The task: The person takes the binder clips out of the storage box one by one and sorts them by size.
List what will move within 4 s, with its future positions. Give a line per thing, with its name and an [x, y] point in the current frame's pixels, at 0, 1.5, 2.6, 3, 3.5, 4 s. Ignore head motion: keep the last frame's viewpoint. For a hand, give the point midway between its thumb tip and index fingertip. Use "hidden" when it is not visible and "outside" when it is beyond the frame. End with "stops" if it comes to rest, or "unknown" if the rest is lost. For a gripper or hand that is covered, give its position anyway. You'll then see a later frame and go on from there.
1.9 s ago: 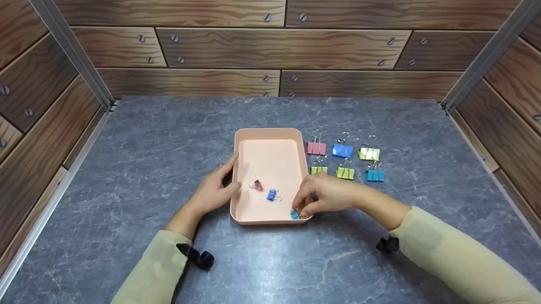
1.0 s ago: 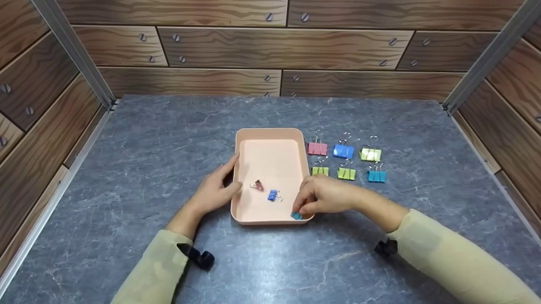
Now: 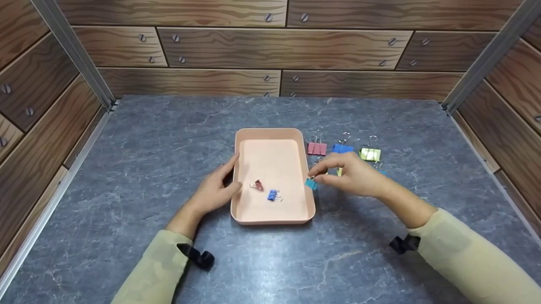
small teal binder clip: [311, 183] [324, 194] [324, 196] [324, 197] [324, 197] hidden
right hand: [319, 182] [329, 190] [329, 192] [331, 187] [306, 182] [286, 190]

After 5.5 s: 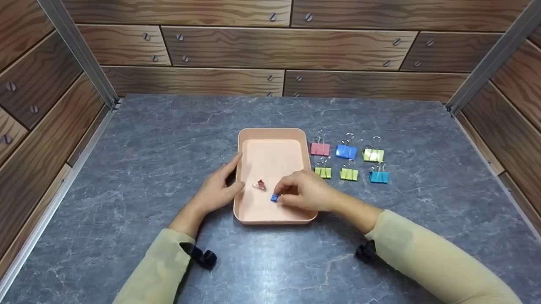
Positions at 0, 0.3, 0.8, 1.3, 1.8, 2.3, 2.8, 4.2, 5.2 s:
small blue binder clip: [275, 198] [274, 199] [276, 198] [276, 198] [276, 198] [278, 190] [300, 173] [352, 195] [354, 198]
right hand: [285, 202] [284, 202] [286, 202] [286, 201] [285, 199] [288, 190] [311, 175] [354, 191] [357, 195]

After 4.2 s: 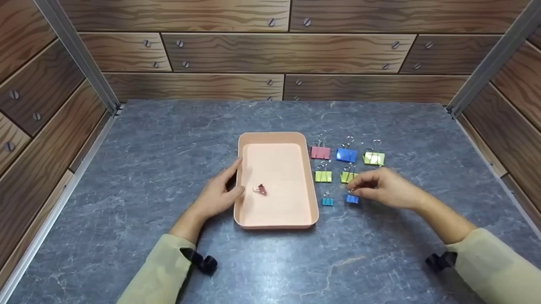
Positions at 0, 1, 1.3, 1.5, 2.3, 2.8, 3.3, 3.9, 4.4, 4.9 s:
right hand: [355, 195] [357, 199] [357, 199] [358, 198] [338, 178] [297, 180] [279, 181] [272, 185] [270, 189] [271, 191]

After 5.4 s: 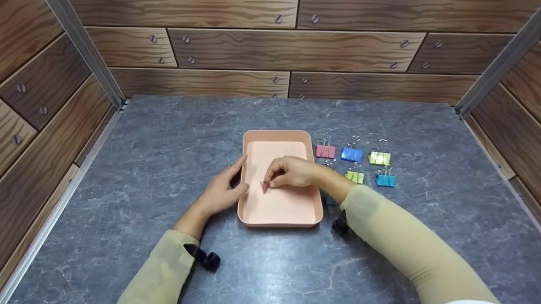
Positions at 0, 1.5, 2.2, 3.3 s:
small pink binder clip: [265, 187] [295, 164] [360, 179] [387, 203]
right hand: [276, 189] [304, 165] [365, 176] [393, 200]

